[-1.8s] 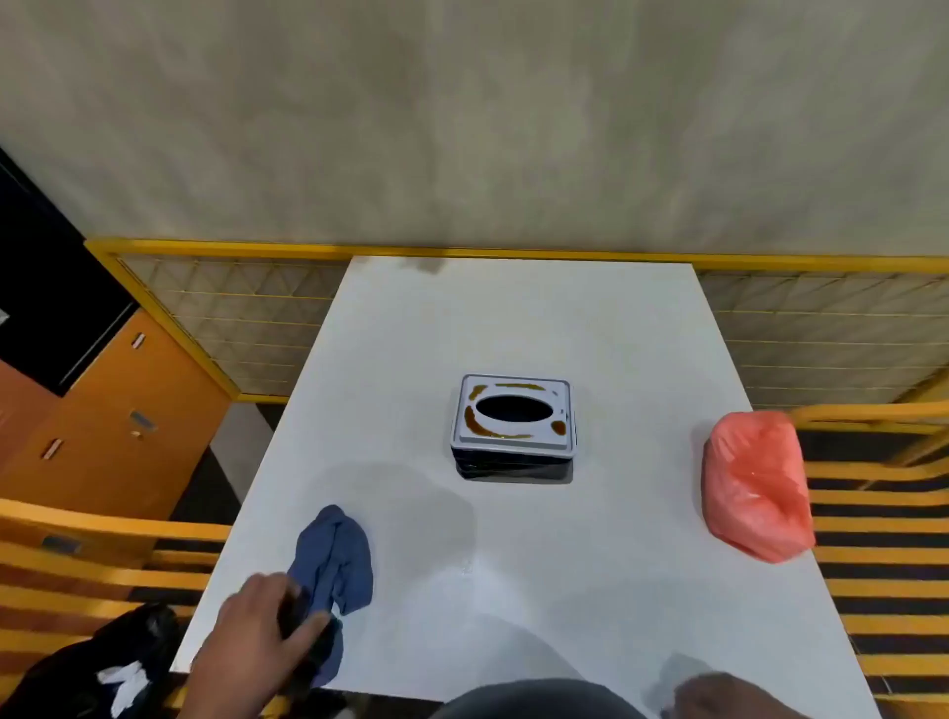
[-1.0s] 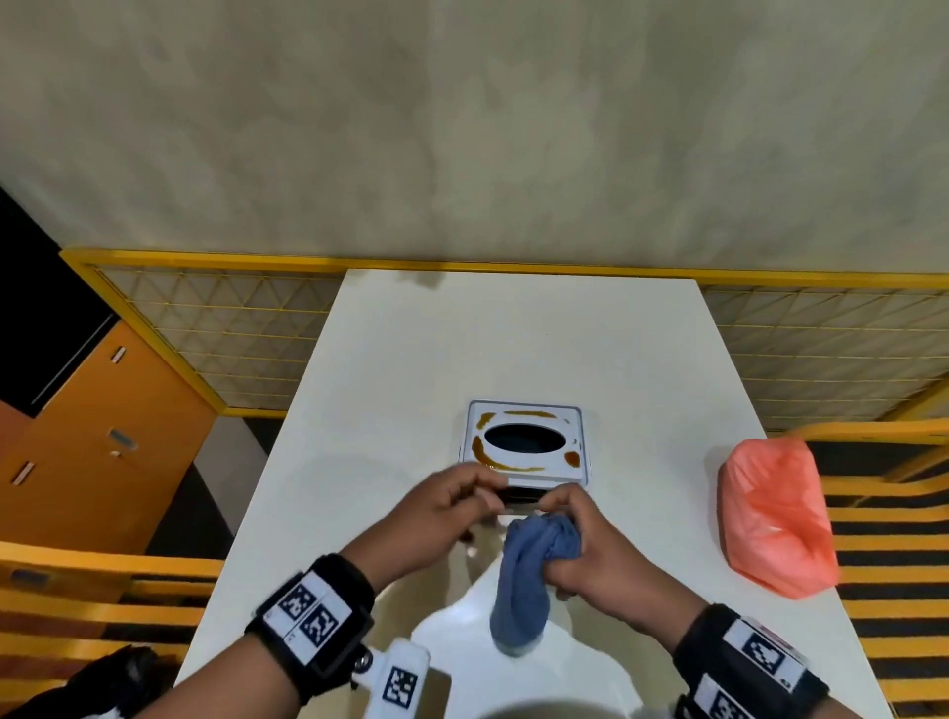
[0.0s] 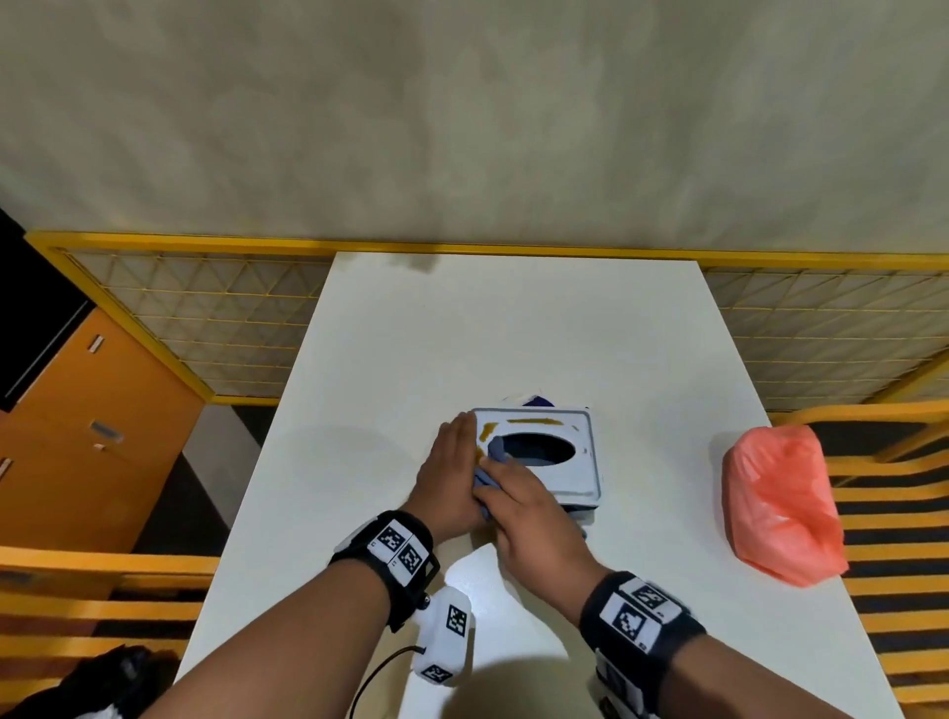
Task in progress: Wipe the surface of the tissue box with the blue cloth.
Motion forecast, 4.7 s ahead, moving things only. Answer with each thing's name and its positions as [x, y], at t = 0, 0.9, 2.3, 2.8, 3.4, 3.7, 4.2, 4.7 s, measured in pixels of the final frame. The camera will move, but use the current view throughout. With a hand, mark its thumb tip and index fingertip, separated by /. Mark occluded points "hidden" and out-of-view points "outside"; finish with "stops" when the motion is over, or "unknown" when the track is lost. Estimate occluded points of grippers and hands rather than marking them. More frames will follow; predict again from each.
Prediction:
blue cloth: [492, 460] [471, 457] [558, 491] [630, 519] [547, 527] [598, 534] [552, 528] [582, 544]
left hand: [498, 498]/[465, 413] [480, 495]/[458, 421] [552, 521]/[539, 466] [463, 490]/[495, 455] [535, 540]/[530, 489] [542, 538]/[534, 475] [536, 542]/[534, 478] [540, 543]/[535, 488]
right hand: [497, 517]/[473, 490] [479, 520]/[453, 491] [577, 523]/[545, 485] [656, 502]/[623, 467] [562, 541]/[535, 521] [614, 511]/[590, 492] [565, 573]/[538, 543] [597, 524]/[576, 504]

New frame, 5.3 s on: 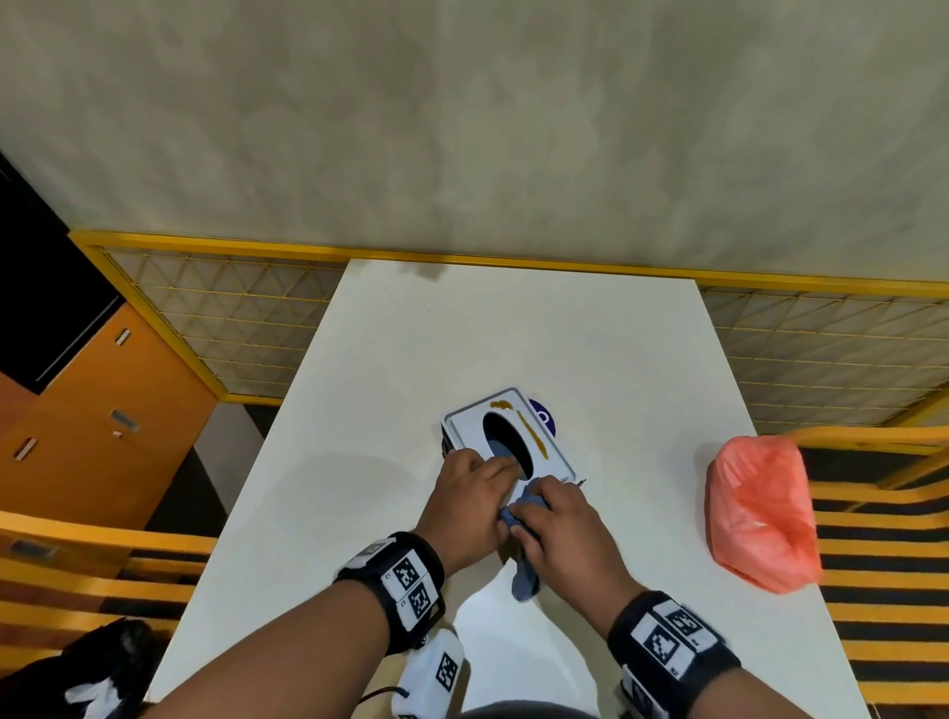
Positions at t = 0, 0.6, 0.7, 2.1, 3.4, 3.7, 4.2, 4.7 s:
blue cloth: [523, 537] [542, 553] [516, 541] [514, 541] [525, 539] [557, 531] [540, 523] [538, 500]
left hand: [505, 519]/[519, 481] [519, 525]/[520, 479] [518, 517]/[521, 482] [505, 521]/[521, 484] [503, 531]/[518, 484] [496, 531]/[516, 489] [513, 550]/[497, 452] [525, 553]/[493, 495]
right hand: [521, 531]/[516, 527] [548, 510]/[545, 509] [525, 529]/[526, 530] [524, 510]/[531, 513] [549, 502]/[549, 508] [582, 485]/[577, 488] [549, 517]/[535, 500] [552, 484]/[538, 471]

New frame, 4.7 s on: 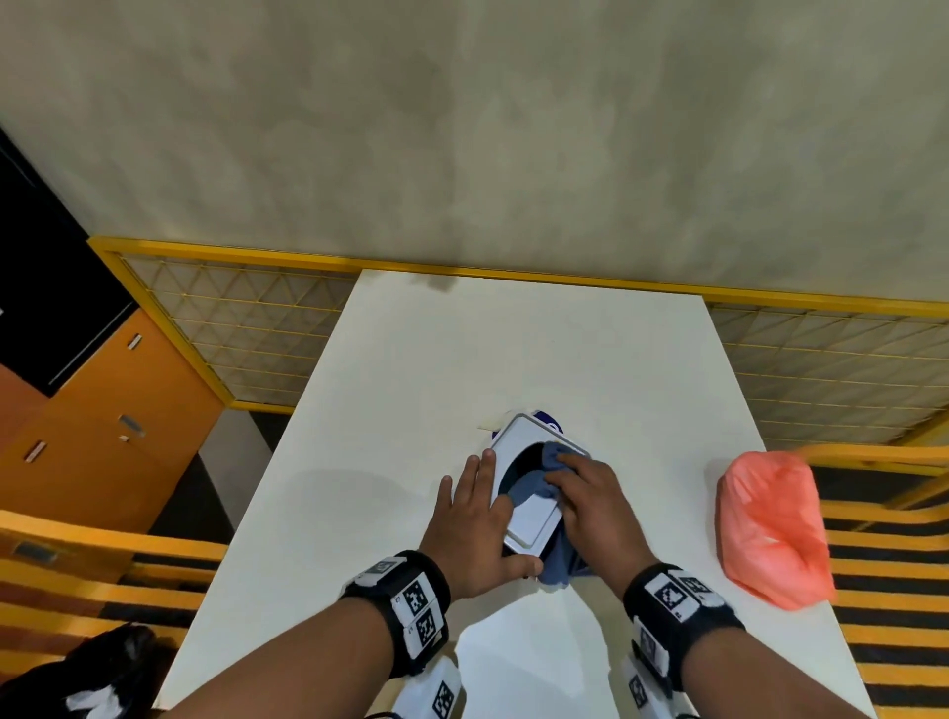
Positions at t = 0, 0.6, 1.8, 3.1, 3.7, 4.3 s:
black tissue box with white lid: [529, 477] [536, 473] [518, 484] [513, 496] stops
blue cloth: [550, 511] [527, 517] [521, 515] [551, 472] [553, 497] [579, 597]
left hand: [537, 564]/[504, 505] [537, 558]/[516, 481] [513, 539]/[506, 491] [531, 547]/[503, 502] [508, 554]/[499, 496] [549, 524]/[507, 493]
right hand: [564, 495]/[550, 482] [533, 562]/[510, 544] [536, 547]/[515, 523] [569, 494]/[551, 485] [555, 544]/[531, 522] [580, 567]/[563, 560]

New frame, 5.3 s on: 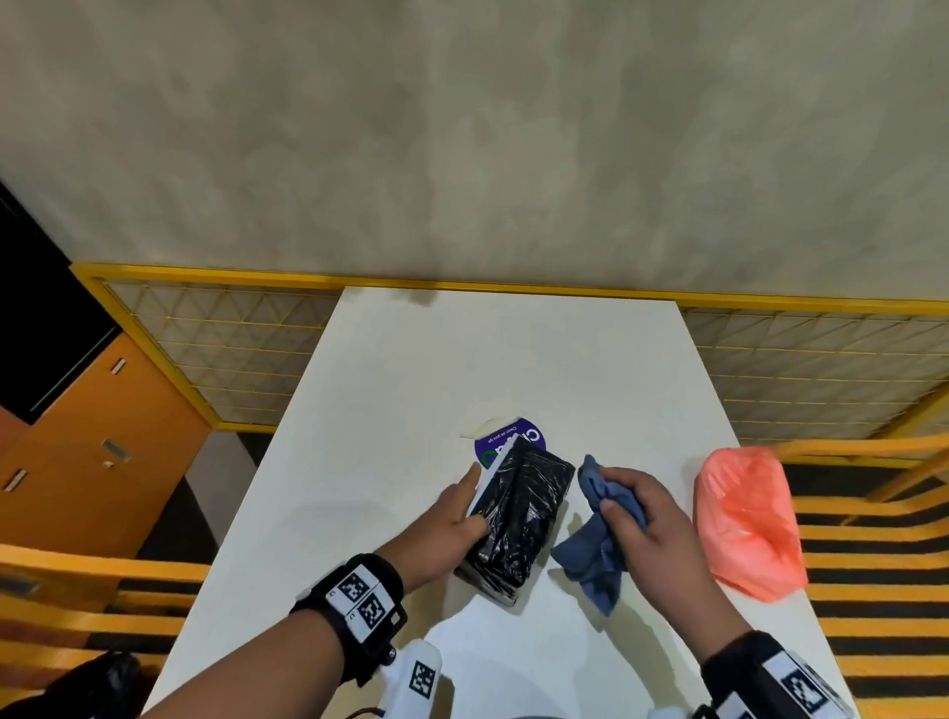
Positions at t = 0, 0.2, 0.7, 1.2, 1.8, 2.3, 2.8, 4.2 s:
black tissue box with white lid: [516, 519] [517, 515] [524, 499] [509, 521] stops
blue cloth: [599, 537] [586, 532] [485, 522] [574, 532] [527, 582] [571, 516] [534, 572] [570, 506]
left hand: [488, 515]/[491, 459] [522, 525]/[479, 449] [502, 564]/[495, 487] [521, 577]/[496, 503] [520, 578]/[489, 491] [512, 575]/[483, 484] [503, 570]/[499, 496] [505, 574]/[493, 487]
right hand: [607, 506]/[597, 478] [596, 497]/[585, 472] [479, 552]/[466, 541] [545, 460]/[528, 448] [529, 546]/[504, 526] [578, 456]/[562, 441] [540, 551]/[519, 525] [568, 451]/[545, 431]

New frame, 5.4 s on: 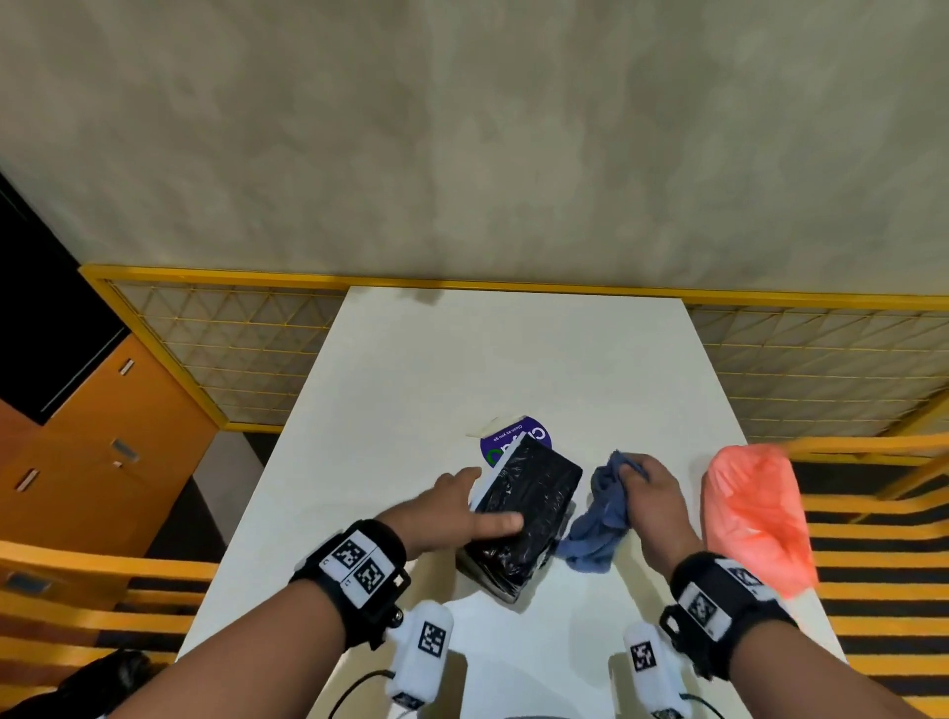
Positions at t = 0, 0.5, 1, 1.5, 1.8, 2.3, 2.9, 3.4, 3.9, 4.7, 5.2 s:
black tissue box with white lid: [522, 513] [528, 497] [523, 482] [506, 489] [509, 485] [526, 466] [514, 483] [520, 464] [513, 482] [498, 490] [508, 481]
blue cloth: [599, 517] [588, 551] [553, 560] [537, 547] [557, 513] [591, 525] [568, 496] [531, 490] [561, 495] [500, 449] [563, 504]
left hand: [521, 517]/[489, 468] [514, 504]/[504, 451] [530, 555]/[482, 457] [526, 556]/[481, 466] [530, 553]/[479, 463] [510, 550]/[473, 464] [529, 555]/[474, 464] [517, 555]/[471, 463] [527, 554]/[472, 463] stops
right hand: [624, 468]/[613, 462] [597, 514]/[577, 498] [546, 527]/[521, 499] [525, 474]/[502, 456] [546, 436]/[527, 419] [499, 555]/[465, 529] [575, 432]/[560, 416] [508, 541]/[479, 516] [566, 431]/[549, 428] [515, 469]/[493, 451] [551, 424]/[534, 420]

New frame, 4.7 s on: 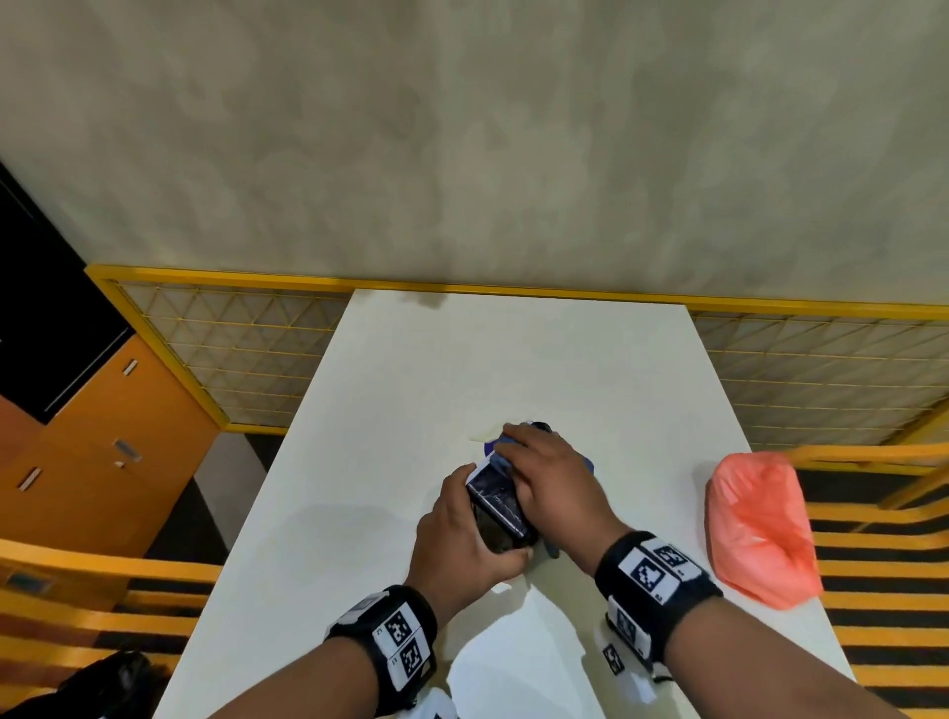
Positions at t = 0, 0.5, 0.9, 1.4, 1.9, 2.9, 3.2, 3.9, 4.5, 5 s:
black tissue box with white lid: [504, 495] [513, 486] [522, 486] [515, 486] [527, 496] [520, 514] [518, 508] [513, 523] [523, 510] [535, 497]
blue cloth: [506, 454] [568, 510] [596, 494] [559, 518] [600, 533] [569, 508] [562, 511] [525, 472] [575, 525] [490, 509]
left hand: [532, 555]/[481, 468] [530, 555]/[479, 468] [531, 556]/[478, 468] [530, 556]/[481, 470] [528, 545]/[470, 443] [512, 587]/[472, 476] [507, 587]/[478, 488] [515, 580]/[481, 491] stops
right hand: [521, 473]/[499, 456] [557, 430]/[540, 425] [615, 440]/[604, 429] [564, 471]/[552, 446] [638, 486]/[624, 482] [533, 527]/[503, 500] [508, 536]/[490, 504] [542, 490]/[516, 467] [577, 486]/[556, 456] [509, 538]/[487, 513]

